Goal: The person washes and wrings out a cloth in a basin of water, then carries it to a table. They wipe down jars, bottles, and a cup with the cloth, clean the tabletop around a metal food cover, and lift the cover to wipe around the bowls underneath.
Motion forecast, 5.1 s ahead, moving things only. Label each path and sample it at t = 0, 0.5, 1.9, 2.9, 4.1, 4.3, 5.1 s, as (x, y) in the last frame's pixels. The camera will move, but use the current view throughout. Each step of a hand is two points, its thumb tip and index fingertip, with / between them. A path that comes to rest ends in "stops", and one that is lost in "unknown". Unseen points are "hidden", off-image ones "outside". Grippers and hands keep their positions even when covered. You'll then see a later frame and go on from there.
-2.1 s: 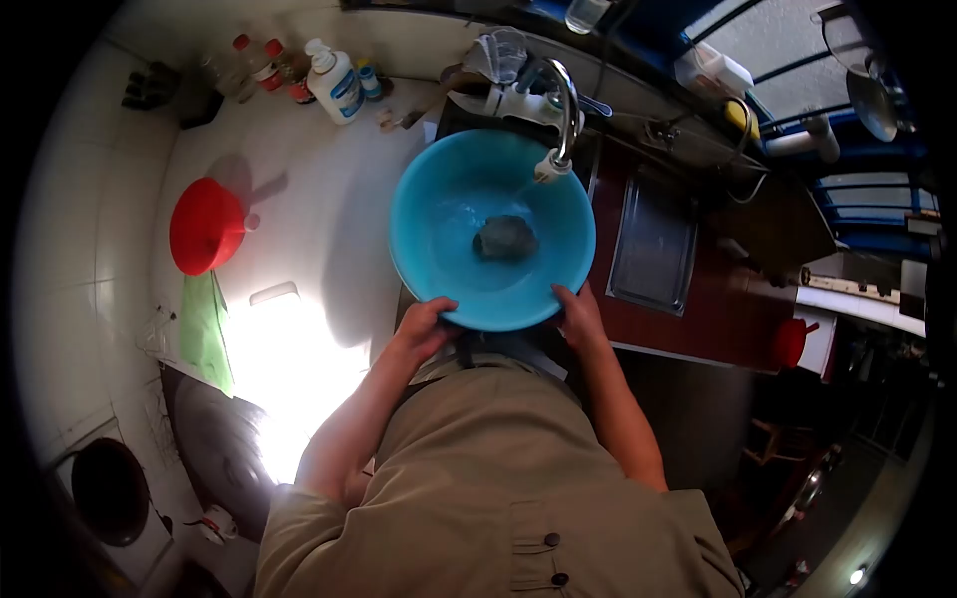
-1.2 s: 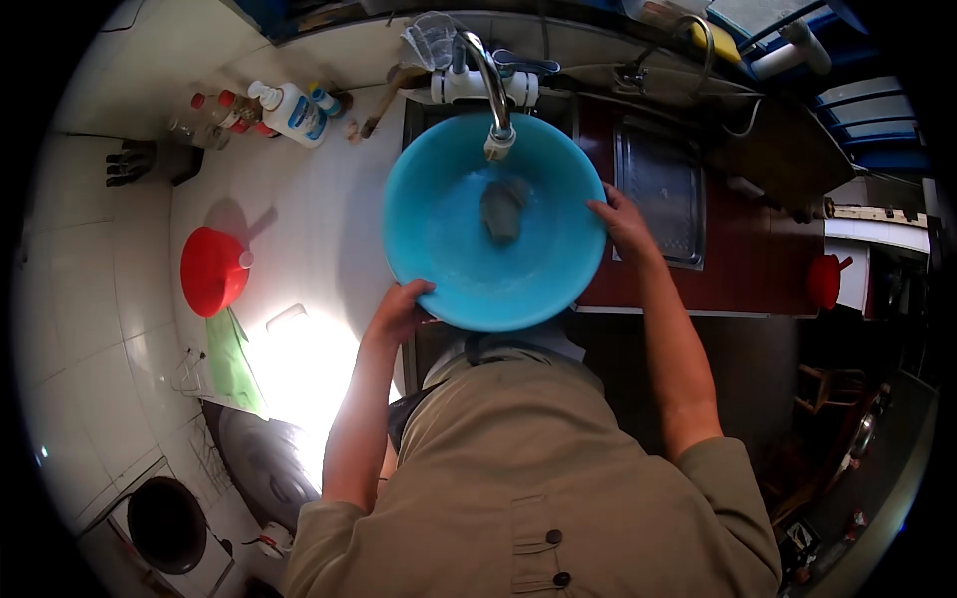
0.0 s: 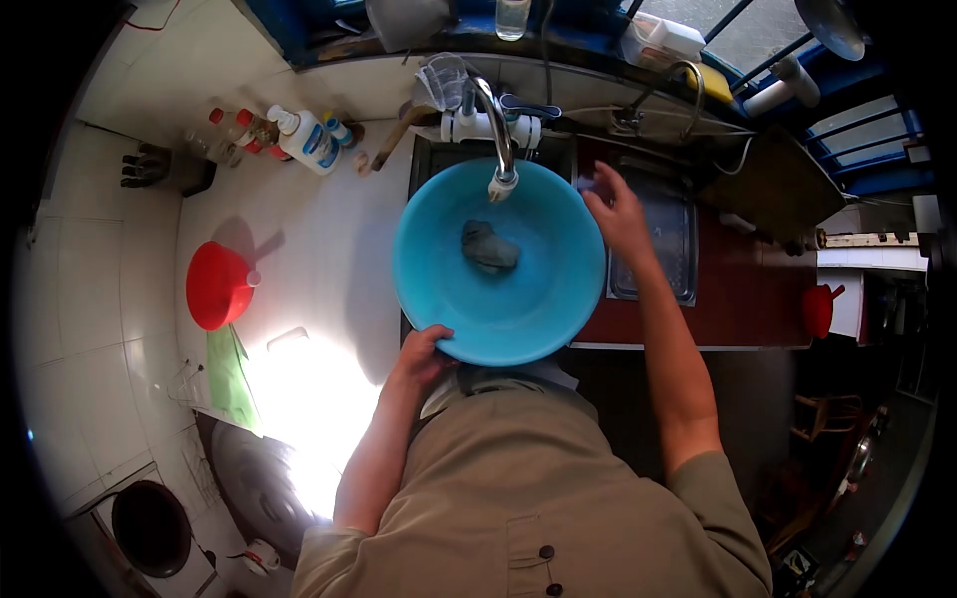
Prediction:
turquoise plastic basin: (499, 262) (485, 267) (488, 258) (455, 251) (421, 246) (423, 267) (476, 268)
gray cloth: (487, 248) (487, 248) (497, 251) (444, 260) (532, 242) (531, 233) (494, 259)
left hand: (449, 328)/(453, 321) (442, 340)/(444, 325) (451, 332)/(457, 319) (436, 333)/(430, 319) (401, 341)/(372, 317) (419, 350)/(404, 332) (441, 344)/(440, 333)
right hand: (586, 192)/(601, 166) (552, 144)/(554, 126) (510, 234)/(509, 231) (447, 267)/(449, 242) (543, 206)/(531, 211) (556, 188)/(545, 201) (474, 243)/(484, 232)

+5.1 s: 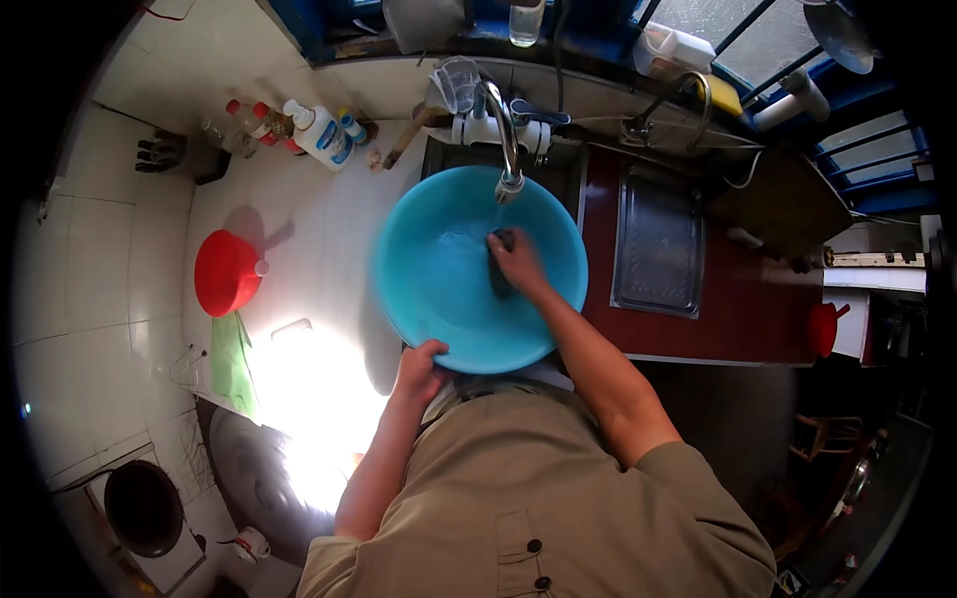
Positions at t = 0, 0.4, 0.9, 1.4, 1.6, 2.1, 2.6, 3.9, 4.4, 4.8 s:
turquoise plastic basin: (480, 269) (487, 262) (483, 258) (481, 261) (479, 264) (487, 265) (486, 263) (500, 265) stops
gray cloth: (499, 262) (495, 240) (501, 238) (501, 238) (501, 238) (501, 238) (501, 238) (489, 252) (475, 265) (519, 242)
left hand: (441, 342)/(442, 331) (448, 336)/(453, 324) (443, 331)/(450, 320) (444, 334)/(451, 324) (444, 335)/(451, 325) (444, 335)/(450, 320) (442, 334)/(448, 325) (457, 336)/(464, 322) stops
right hand: (480, 244)/(490, 234) (503, 233)/(510, 202) (541, 184)/(553, 159) (552, 129)/(568, 107) (549, 131)/(564, 111) (547, 134)/(561, 109) (563, 151)/(573, 144) (505, 256)/(523, 221) (474, 242)/(469, 240) (510, 252)/(522, 220)

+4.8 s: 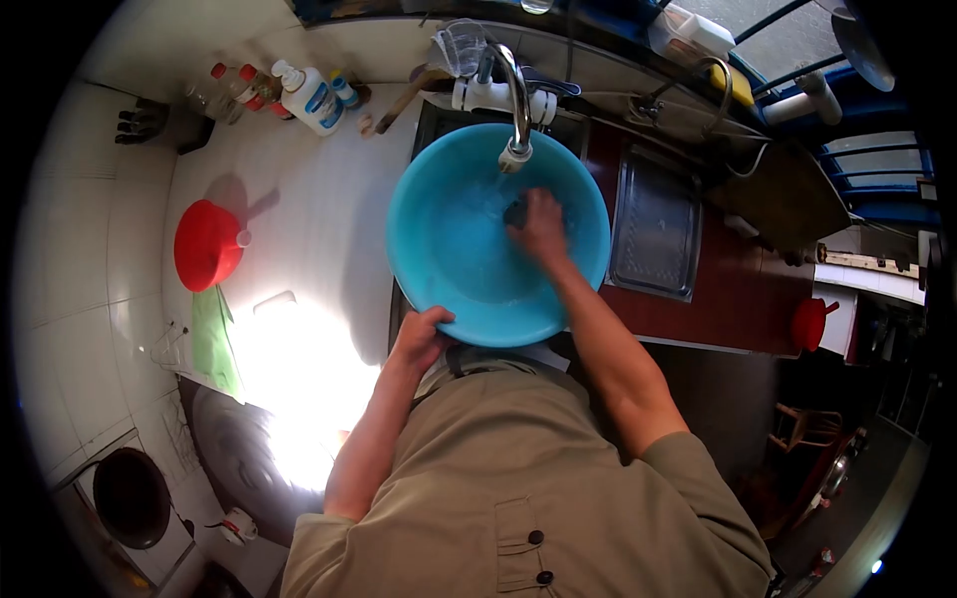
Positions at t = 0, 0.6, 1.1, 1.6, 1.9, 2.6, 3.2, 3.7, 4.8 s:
gray cloth: (517, 214) (479, 216) (503, 222) (476, 201) (435, 204) (472, 214) (489, 215) stops
right hand: (507, 224)/(521, 192) (480, 227)/(483, 186) (504, 192)/(507, 197) (471, 228)/(477, 192) (431, 244)/(430, 201) (469, 236)/(473, 196) (553, 201)/(562, 181) (577, 108)/(592, 85) (562, 97)/(575, 77)

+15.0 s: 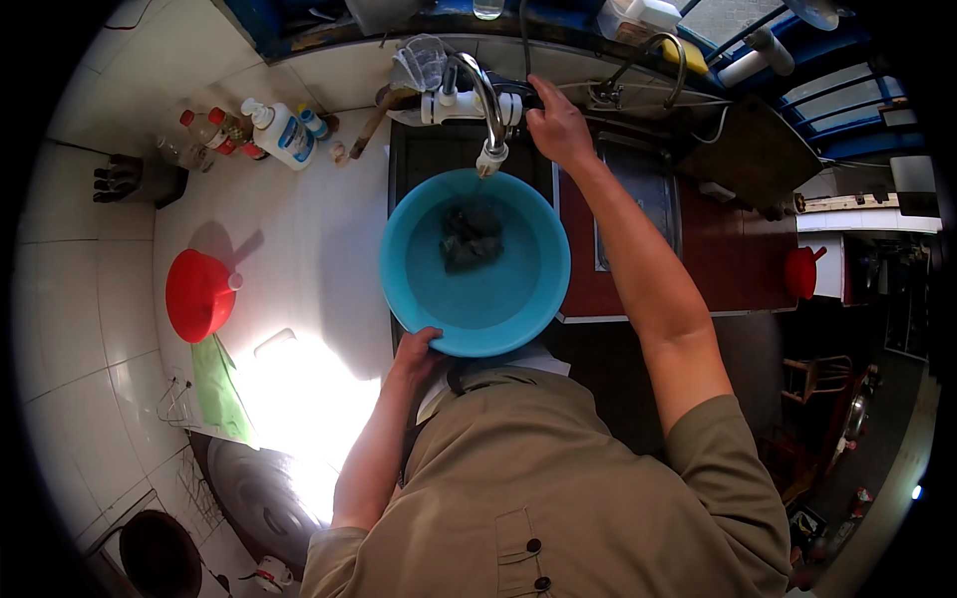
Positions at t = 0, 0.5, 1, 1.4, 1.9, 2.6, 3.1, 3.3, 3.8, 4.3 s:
turquoise plastic basin: (476, 263) (475, 263) (474, 263) (474, 263) (475, 263) (478, 263) (494, 272) (543, 287) (712, 329) (797, 361)
chrome faucet lever handle: (514, 88) (514, 88) (513, 88) (513, 88) (506, 97) (496, 93) (496, 93) (496, 93) hidden hidden
left hand: (439, 327)/(440, 318) (439, 327)/(440, 318) (440, 327)/(440, 319) (439, 326)/(440, 319) (440, 326)/(441, 317) (438, 332)/(436, 314) (435, 343)/(436, 327) (474, 358)/(468, 333) (669, 368)/(661, 337) (788, 350)/(783, 341)

